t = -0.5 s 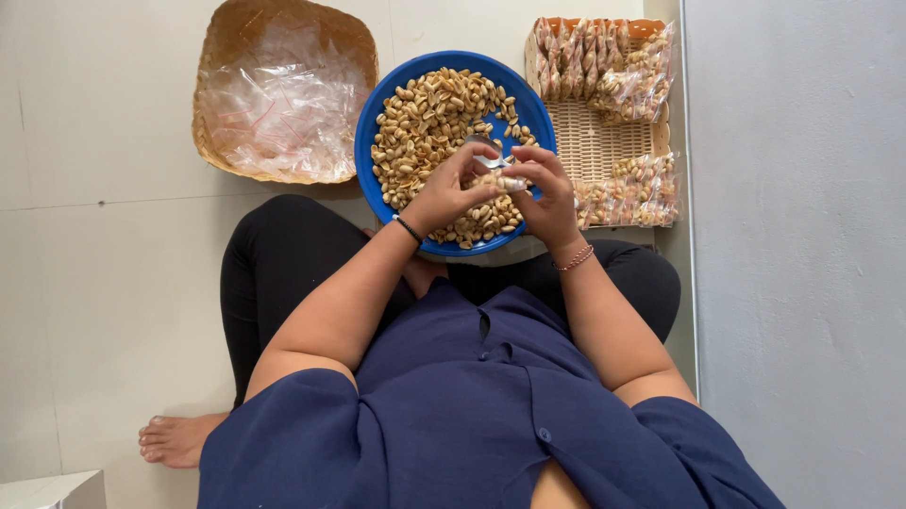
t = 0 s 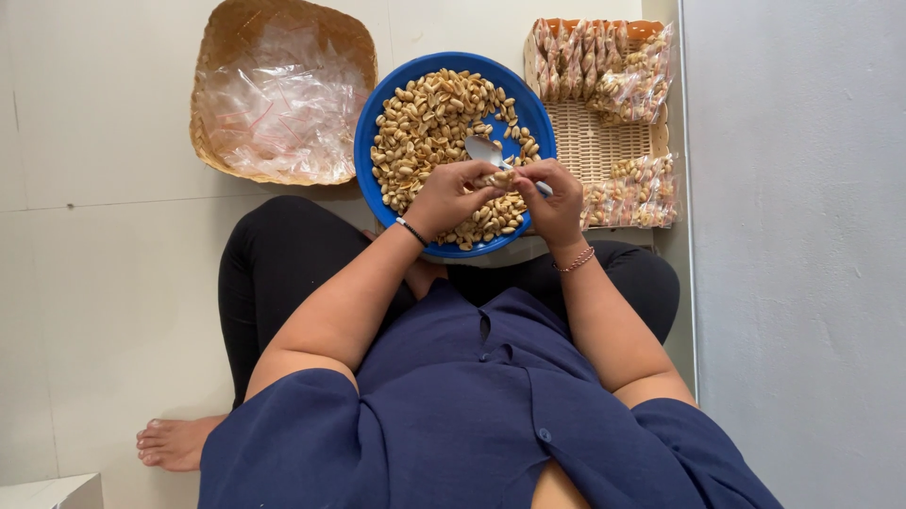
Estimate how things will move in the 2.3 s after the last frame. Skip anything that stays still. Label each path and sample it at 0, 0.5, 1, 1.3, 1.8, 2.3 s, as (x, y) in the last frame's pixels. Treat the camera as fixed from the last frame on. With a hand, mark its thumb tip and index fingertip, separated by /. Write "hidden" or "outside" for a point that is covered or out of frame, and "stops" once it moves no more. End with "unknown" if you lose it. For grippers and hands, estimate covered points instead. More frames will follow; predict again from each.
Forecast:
small clear bag of peanuts: (498, 180) (509, 181) (647, 151) (638, 171) (639, 178) (633, 177)
left hand: (499, 194)/(503, 175) (503, 192)/(507, 180) (483, 155)/(483, 133) (456, 130)/(454, 114) (308, 78)/(300, 66) (290, 116)/(269, 94)
right hand: (512, 180)/(514, 173) (504, 190)/(512, 174) (648, 149)/(656, 147) (636, 171)/(643, 172) (634, 173)/(643, 179) (641, 166)/(651, 159)

